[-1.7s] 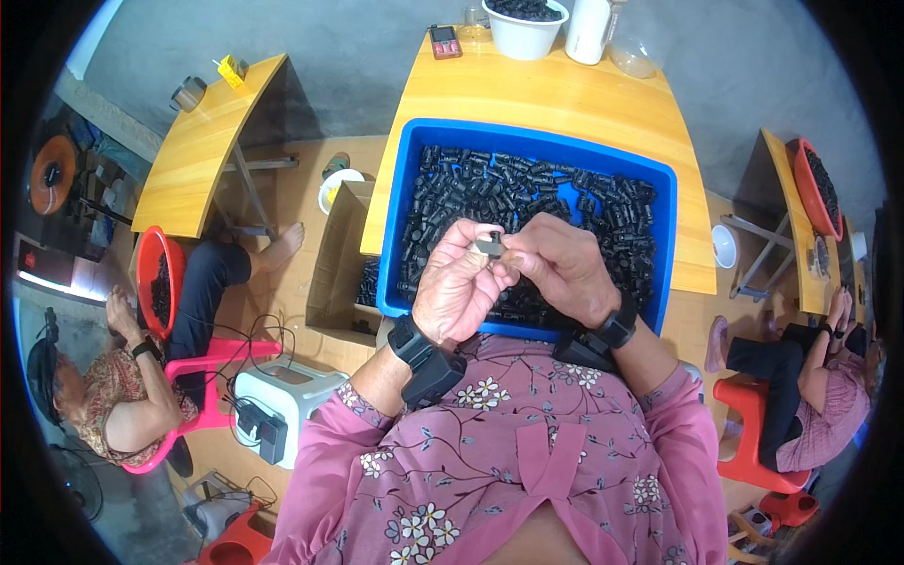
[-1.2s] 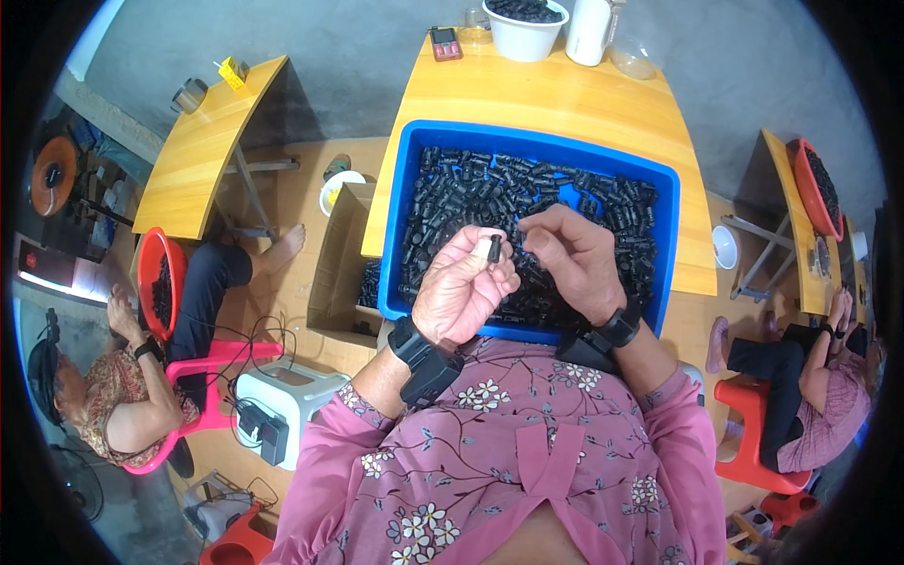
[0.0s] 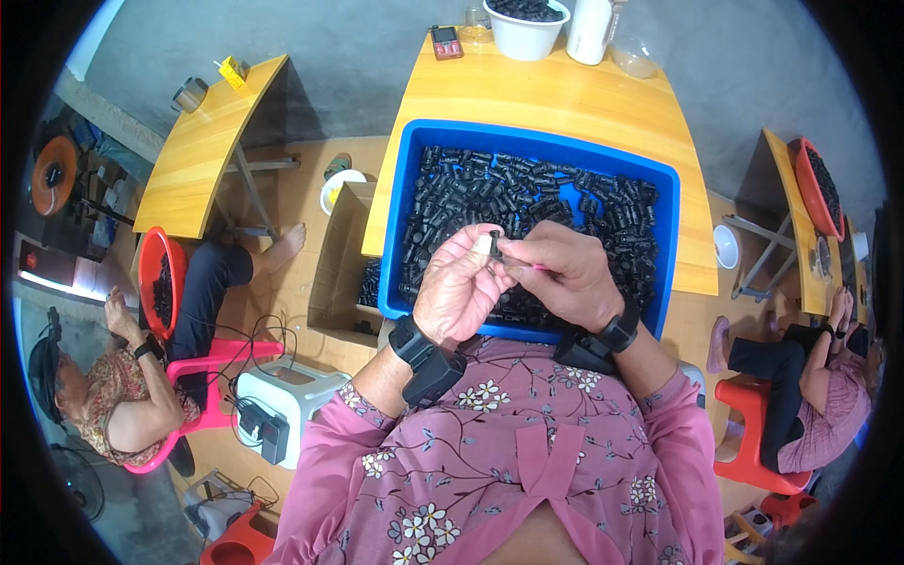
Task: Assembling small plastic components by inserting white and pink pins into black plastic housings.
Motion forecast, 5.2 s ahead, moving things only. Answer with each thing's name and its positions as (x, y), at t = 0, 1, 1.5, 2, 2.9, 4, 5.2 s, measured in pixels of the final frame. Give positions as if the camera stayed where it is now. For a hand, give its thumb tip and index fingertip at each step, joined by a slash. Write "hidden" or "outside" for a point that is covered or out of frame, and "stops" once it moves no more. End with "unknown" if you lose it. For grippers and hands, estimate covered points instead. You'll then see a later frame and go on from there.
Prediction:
small knife with pink handle: (517, 261) (536, 255) (545, 234) (550, 239) (541, 248) (544, 241) (510, 249)
small black plastic housing: (496, 244) (338, 213) hidden hidden hidden hidden hidden
small black plastic housing: hidden hidden (519, 234) (517, 241) (517, 248) (518, 252) (503, 238)
left hand: (481, 242)/(495, 230) (327, 213)/(331, 199) (307, 227)/(304, 221) (507, 251)/(507, 237) (499, 246)/(502, 245) (501, 254)/(511, 244) (486, 250)/(495, 233)
right hand: (518, 269)/(509, 247) (540, 260)/(531, 246) (531, 243)/(523, 228) (531, 246)/(529, 224) (521, 260)/(518, 237) (530, 253)/(523, 236) (523, 256)/(516, 238)

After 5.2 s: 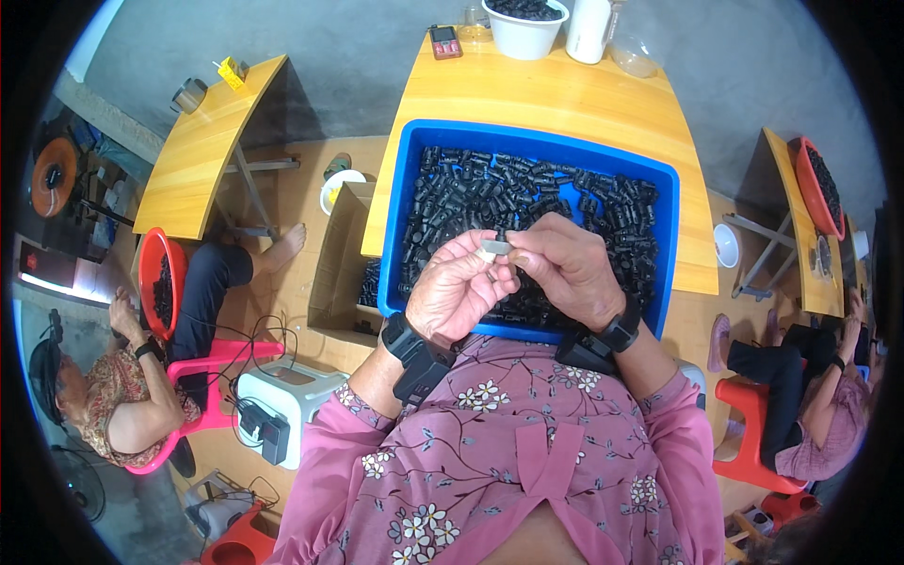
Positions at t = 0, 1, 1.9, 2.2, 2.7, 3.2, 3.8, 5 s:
small knife with pink handle: (508, 250) (507, 248) (528, 232) (536, 245) (519, 234) (507, 251) stops

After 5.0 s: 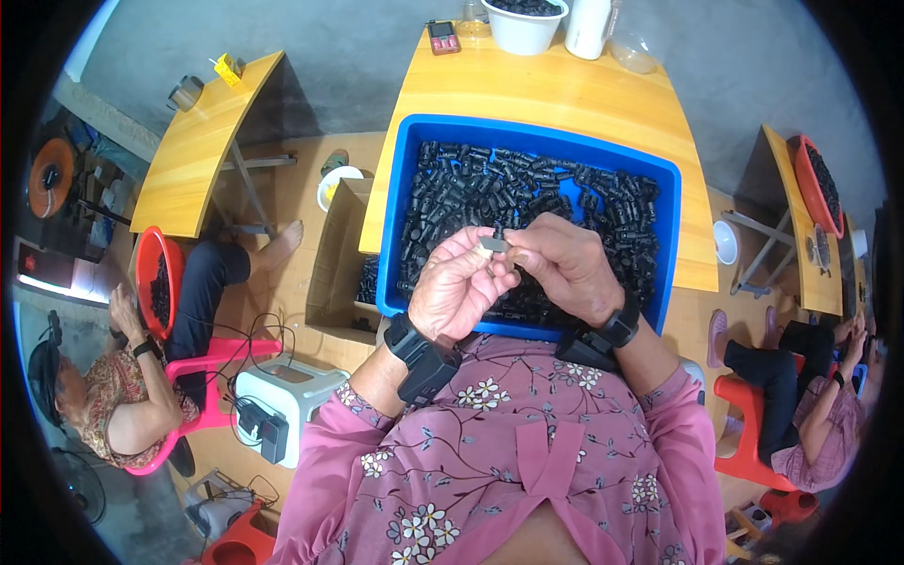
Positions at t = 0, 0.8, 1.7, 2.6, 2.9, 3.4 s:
small knife with pink handle: (504, 247) (512, 237) (538, 217) (545, 216) (532, 227) (545, 236)
small black plastic housing: (499, 234) (493, 241) (512, 249) (332, 217) hidden hidden
left hand: (483, 244)/(489, 233) (477, 241)/(486, 234) (496, 246)/(505, 246) (321, 222)/(320, 218) (315, 221)/(306, 216) (487, 236)/(487, 221)
right hand: (520, 253)/(511, 237) (524, 243)/(516, 230) (524, 235)/(523, 237) (547, 225)/(547, 206) (535, 241)/(534, 223) (525, 245)/(521, 218)

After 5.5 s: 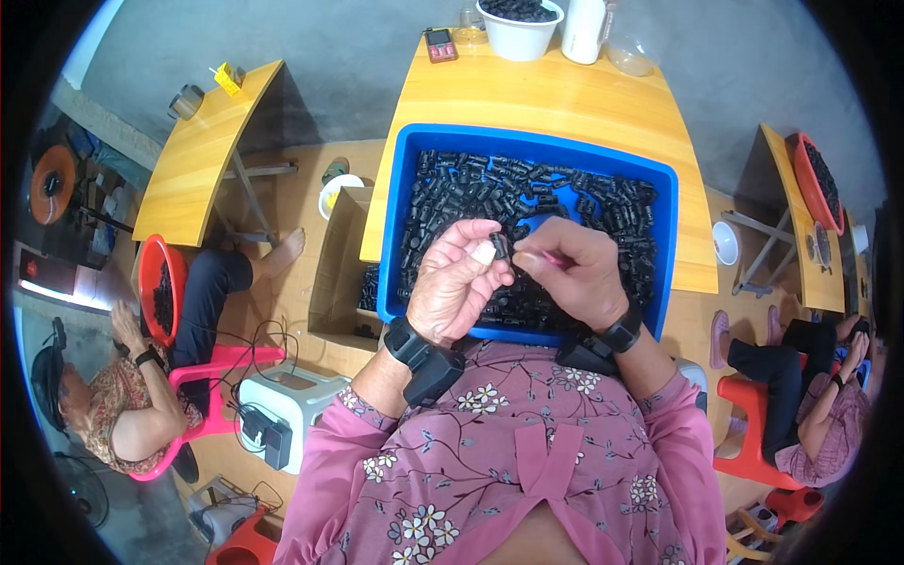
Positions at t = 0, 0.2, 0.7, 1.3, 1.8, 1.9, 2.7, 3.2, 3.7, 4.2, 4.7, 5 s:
small knife with pink handle: (544, 256) (542, 256) (540, 254) (535, 251) (519, 233) (521, 238) (508, 252) (504, 242) (526, 226) (539, 244) (541, 247) (535, 238)
small black plastic housing: (500, 246) (508, 250) (513, 251) (509, 248) (507, 245) (504, 244) (499, 240) (499, 247) (504, 250) (516, 256) stops
left hand: (484, 245)/(492, 227) (490, 248)/(500, 230) (493, 245)/(501, 233) (494, 248)/(511, 234) (490, 249)/(501, 241) (490, 247)/(500, 240) (485, 249)/(496, 235) (486, 250)/(498, 242) (491, 249)/(503, 241) (501, 255)/(504, 251) (499, 254)/(508, 246) (500, 253)/(510, 243)
right hand: (524, 264)/(522, 248) (517, 271)/(516, 232) (516, 272)/(514, 233) (516, 271)/(510, 231) (531, 249)/(521, 232) (531, 249)/(520, 233) (523, 258)/(512, 235) (528, 246)/(518, 225) (528, 246)/(527, 225) (525, 254)/(525, 246) (524, 251)/(522, 245) (529, 244)/(525, 236)

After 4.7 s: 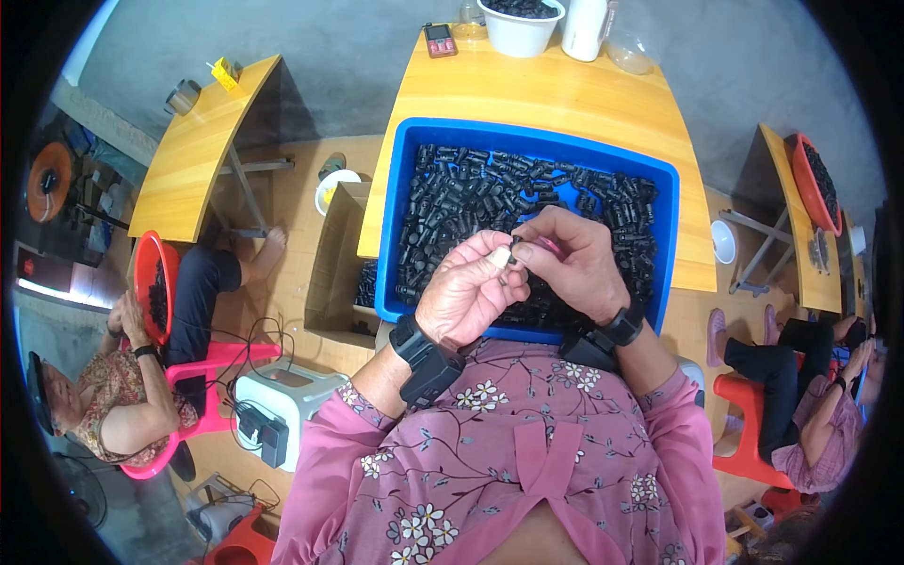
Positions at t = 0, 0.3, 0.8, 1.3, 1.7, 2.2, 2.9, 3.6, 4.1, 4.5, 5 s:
small knife with pink handle: (541, 243) (536, 234) (509, 255) (510, 251) (514, 245) (507, 250) (511, 241) (535, 250) (535, 245) (537, 247) (535, 256)
small black plastic housing: (513, 251) (513, 250) (502, 240) (502, 239) (499, 241) (499, 238) (499, 247) (509, 255) stops
left hand: (499, 250)/(508, 242) (500, 249)/(510, 239) (485, 250)/(498, 233) (489, 246)/(489, 230) (484, 242)/(487, 229) (486, 246)/(486, 231) (483, 246)/(484, 234) (493, 253)/(500, 241) stops
right hand: (524, 247)/(522, 241) (529, 240)/(525, 232) (523, 262)/(517, 241) (522, 256)/(515, 240) (524, 251)/(517, 237) (519, 257)/(510, 239) (523, 249)/(518, 235) (520, 258)/(520, 248) (524, 251)/(522, 248) (524, 258)/(525, 248) (517, 271)/(522, 253)

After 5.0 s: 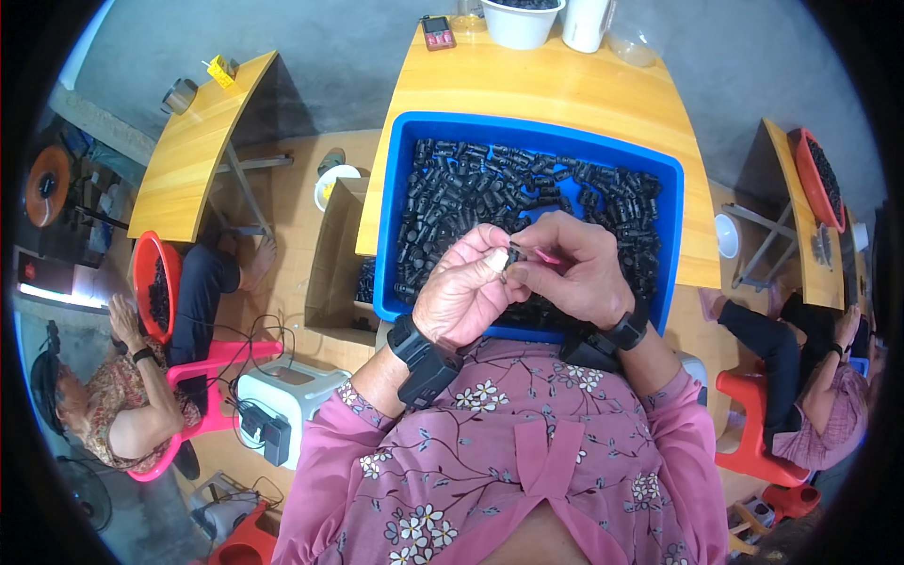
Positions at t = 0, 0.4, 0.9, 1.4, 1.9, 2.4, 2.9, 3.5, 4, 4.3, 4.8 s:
small knife with pink handle: (538, 254) (539, 251) (541, 252) (538, 253) (563, 221) (530, 235) (557, 223) (547, 241) (534, 247) (526, 227) (508, 243)
small black plastic housing: (511, 258) (512, 256) (507, 248) (508, 247) (482, 235) (305, 229) hidden hidden hidden hidden hidden
small black plastic housing: hidden hidden hidden hidden hidden hidden (532, 217) (510, 229) (502, 232) stops
left hand: (497, 253)/(505, 238) (497, 254)/(503, 240) (491, 250)/(509, 230) (490, 246)/(505, 227) (467, 234)/(478, 225) (301, 233)/(306, 228) (309, 217)/(302, 204) (493, 232)/(503, 223) (487, 231)/(496, 225) (478, 229)/(490, 224) (483, 238)/(492, 227)
right hand: (519, 270)/(525, 251) (528, 259)/(526, 249) (529, 258)/(531, 247) (514, 266)/(524, 251) (541, 223)/(543, 217) (533, 240)/(529, 225) (539, 226)/(535, 212) (532, 245)/(534, 232) (524, 256)/(520, 230) (533, 239)/(526, 218) (519, 252)/(512, 227)

